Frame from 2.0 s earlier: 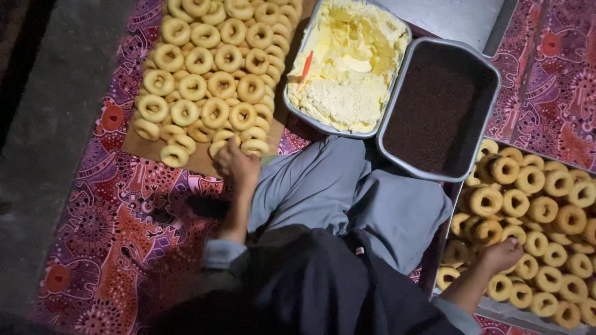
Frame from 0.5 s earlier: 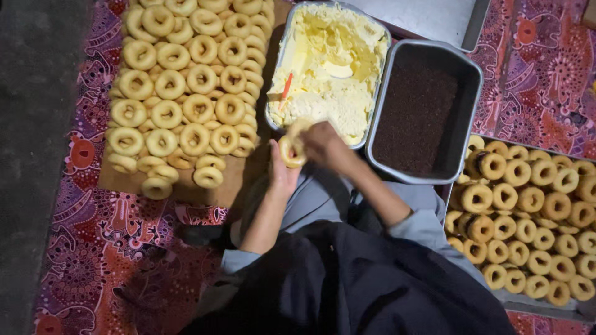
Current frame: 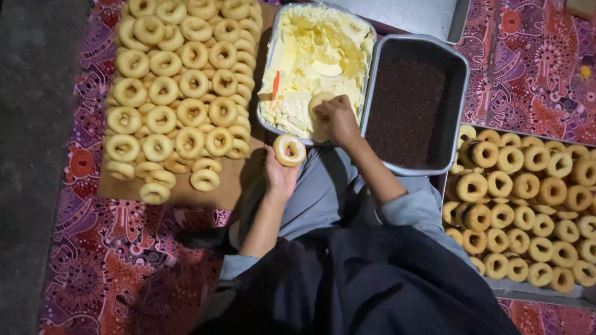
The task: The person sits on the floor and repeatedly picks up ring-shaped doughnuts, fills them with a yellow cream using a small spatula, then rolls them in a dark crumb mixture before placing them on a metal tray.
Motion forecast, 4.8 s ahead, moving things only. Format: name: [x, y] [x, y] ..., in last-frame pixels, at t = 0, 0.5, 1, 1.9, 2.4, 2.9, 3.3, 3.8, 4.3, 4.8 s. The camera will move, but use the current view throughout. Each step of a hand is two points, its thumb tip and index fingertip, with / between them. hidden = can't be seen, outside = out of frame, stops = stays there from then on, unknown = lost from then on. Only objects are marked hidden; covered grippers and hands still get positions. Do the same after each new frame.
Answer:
grey tub of chocolate crumbs: [414, 104] [414, 104] [414, 104] [414, 104] [414, 104] [414, 104] [426, 100] [433, 102] [408, 114] [406, 114]
ring doughnut: [322, 105] [314, 127] [423, 131] [472, 151] [506, 207] [504, 212] stops
ring doughnut: [290, 151] [301, 151] [408, 122] [471, 149] hidden hidden hidden hidden hidden hidden
ring doughnut: hidden hidden hidden hidden hidden hidden hidden [216, 140] [216, 140] [206, 128]
left hand: [266, 146]/[287, 137] [284, 149]/[300, 140] [405, 128]/[396, 126] [427, 139]/[423, 132] [348, 200]/[345, 181] [347, 197]/[341, 182] [345, 202]/[339, 188] [340, 202]/[334, 189] [224, 137]/[197, 153] [205, 124]/[179, 136]
right hand: [314, 127]/[311, 116] [318, 148]/[314, 133] [434, 136]/[438, 128] [492, 158]/[486, 154] [515, 208]/[512, 215] [431, 189]/[428, 187] [409, 148]/[408, 148] [405, 160]/[405, 157] [396, 167]/[392, 165] [356, 177]/[357, 168]

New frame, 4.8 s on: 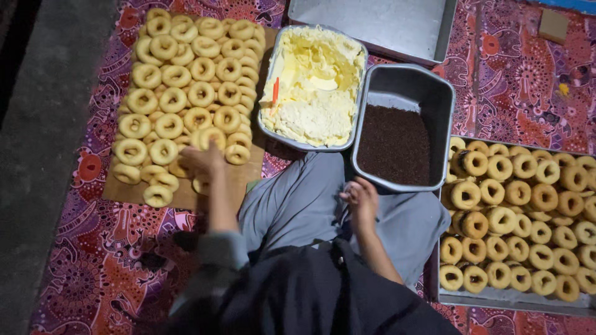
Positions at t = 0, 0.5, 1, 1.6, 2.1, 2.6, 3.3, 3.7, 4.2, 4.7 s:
ring doughnut: [211, 140] [285, 166] [291, 142] [298, 144] [412, 152] [409, 145] [559, 240] [545, 235] [529, 229] [529, 229]
ring doughnut: hidden [281, 174] [285, 162] [289, 158] [380, 152] [406, 144] [547, 236] hidden hidden hidden
ring doughnut: hidden hidden hidden hidden hidden hidden hidden hidden [295, 179] [298, 148]
ring doughnut: hidden hidden hidden hidden hidden hidden hidden hidden [293, 191] [282, 174]
left hand: [211, 135]/[186, 145] [269, 160]/[282, 158] [267, 152]/[284, 148] [270, 152]/[287, 144] [377, 145]/[378, 144] [389, 139]/[403, 140] [310, 169]/[309, 163] [255, 152]/[231, 145] [286, 180]/[284, 177] [269, 163]/[270, 163]
right hand: [356, 187]/[356, 179] [292, 185]/[290, 162] [298, 151]/[294, 139] [313, 151]/[307, 140] [411, 158]/[414, 151] [429, 156]/[434, 147] [567, 240]/[568, 237] [539, 218]/[565, 232] [297, 183]/[298, 170] [300, 156]/[302, 144]

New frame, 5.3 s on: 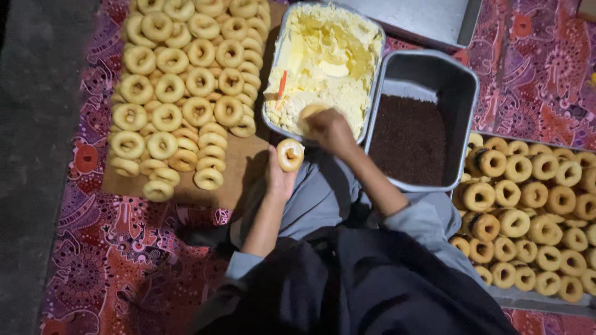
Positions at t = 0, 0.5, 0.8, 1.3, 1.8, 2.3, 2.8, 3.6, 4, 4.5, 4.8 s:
ring doughnut: [314, 117] [299, 151] [351, 135] [424, 154] [445, 156] [594, 238] [570, 230] stops
ring doughnut: [290, 154] [292, 159] [340, 156] [411, 135] [442, 156] hidden hidden hidden hidden hidden hidden
ring doughnut: hidden hidden hidden hidden hidden hidden hidden [263, 134] [292, 161] [287, 132] [289, 148]
ring doughnut: hidden hidden hidden hidden hidden hidden hidden [254, 138] [282, 163] [285, 158] [286, 154]
left hand: [268, 148]/[287, 141] [278, 149]/[293, 141] [329, 147]/[341, 141] [407, 139]/[408, 129] [427, 148]/[429, 147] [337, 161]/[334, 153] [241, 132]/[221, 125] [259, 140]/[252, 127] [271, 147]/[281, 145] [267, 144]/[282, 140] [272, 142]/[288, 137]
right hand: [308, 134]/[306, 123] [314, 160]/[308, 149] [363, 149]/[364, 138] [440, 157]/[441, 148] [462, 155]/[459, 145] outside [578, 225]/[579, 228] [349, 165]/[371, 143] [297, 170]/[299, 156] [298, 149]/[294, 139] [304, 164]/[300, 153]

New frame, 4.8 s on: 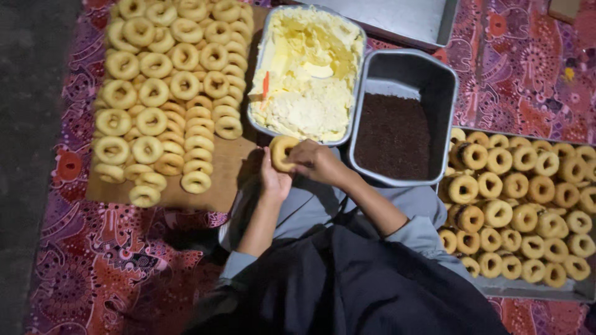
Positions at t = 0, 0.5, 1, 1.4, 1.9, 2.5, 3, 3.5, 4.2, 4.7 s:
ring doughnut: [284, 153] [358, 156] [421, 148] [417, 143] [480, 246] [469, 242] stops
ring doughnut: [279, 160] [339, 148] [389, 131] [409, 148] hidden hidden hidden hidden hidden hidden
ring doughnut: hidden hidden hidden hidden hidden [203, 184] [272, 184] [306, 120] [307, 142] [385, 141]
ring doughnut: hidden hidden hidden hidden hidden [202, 171] [260, 182] [276, 170] [285, 152] [337, 151]
left hand: [265, 148]/[280, 143] [328, 143]/[341, 138] [389, 136]/[384, 134] [396, 140]/[405, 139] [307, 164]/[306, 155] [214, 192]/[195, 170] [257, 174]/[249, 171] [259, 156]/[279, 158] [269, 146]/[283, 139] [323, 151]/[336, 141]
right hand: [298, 168]/[294, 158] [368, 170]/[364, 161] [433, 152]/[431, 141] [435, 144]/[437, 137] [487, 248]/[488, 247] [443, 207]/[462, 203] [274, 196]/[277, 182] [301, 136]/[301, 126] [305, 165]/[300, 154] [368, 160]/[368, 151]

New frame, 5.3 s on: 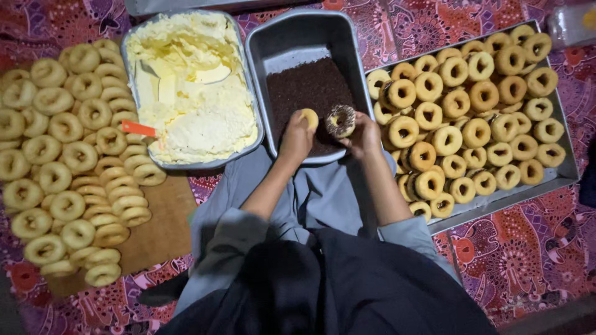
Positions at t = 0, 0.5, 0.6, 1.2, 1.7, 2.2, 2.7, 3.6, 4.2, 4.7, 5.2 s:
ring doughnut: [341, 121] [338, 117] [367, 129] [439, 213] [430, 217] stops
ring doughnut: [307, 119] [326, 123] [353, 128] hidden hidden hidden hidden hidden hidden hidden hidden
ring doughnut: hidden hidden hidden [154, 174] [146, 178] [225, 183] [203, 139] [192, 182] [328, 122] [318, 115] [475, 158]
ring doughnut: hidden hidden hidden hidden [138, 172] [201, 201] [197, 186] [197, 168] [302, 124] [310, 125] [466, 164]
left hand: [311, 127]/[307, 121] [315, 119]/[325, 117] [322, 122]/[313, 110] [184, 201]/[178, 197] [159, 182]/[137, 168] [187, 203]/[193, 196] [170, 185]/[193, 174] [183, 178]/[197, 163] [303, 132]/[298, 124] [303, 123]/[312, 113] [276, 165]/[274, 155]
right hand: [348, 120]/[344, 113] [349, 116]/[350, 108] [374, 131]/[371, 124] [444, 213]/[444, 207] [420, 189]/[443, 190] [225, 188]/[222, 174] [204, 159]/[198, 149] [211, 186]/[198, 178] [338, 122]/[335, 116] [330, 120]/[335, 105] [478, 165]/[479, 163]

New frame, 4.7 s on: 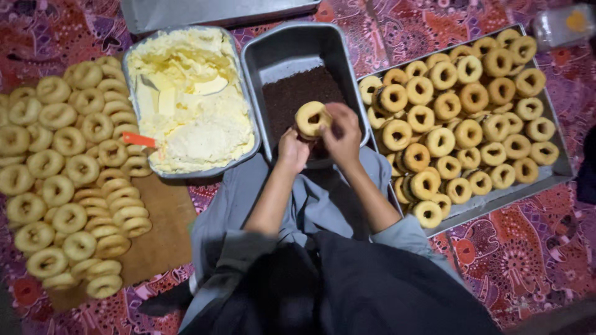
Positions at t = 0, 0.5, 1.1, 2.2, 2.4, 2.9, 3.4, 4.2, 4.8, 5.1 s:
metal tray of filled doughnuts: [463, 128] [463, 128] [463, 128] [463, 57] [459, 12] outside outside stops
empty metal tray: [216, 12] [216, 12] [216, 12] [216, 12] [216, 12] [216, 12] outside outside [378, 167] [473, 198]
ring doughnut: [313, 118] [473, 154] [478, 131] hidden hidden hidden hidden hidden hidden hidden
ring doughnut: [305, 128] [464, 161] hidden hidden hidden hidden hidden hidden hidden hidden
left hand: [299, 126]/[308, 116] [273, 169]/[271, 160] [258, 192]/[253, 183] [258, 185]/[253, 177] [257, 188]/[252, 183] [253, 194]/[249, 190] [260, 200]/[256, 192] [263, 199]/[261, 194] [189, 146]/[218, 130] [332, 167]/[334, 149]
right hand: [324, 123]/[328, 107] [476, 161]/[477, 159] [492, 188]/[490, 194] [450, 143]/[456, 135] [439, 97]/[443, 91] [436, 11]/[460, 7] [344, 19]/[352, 12] [323, 1]/outside [479, 227]/[479, 223] [515, 249]/[511, 236]

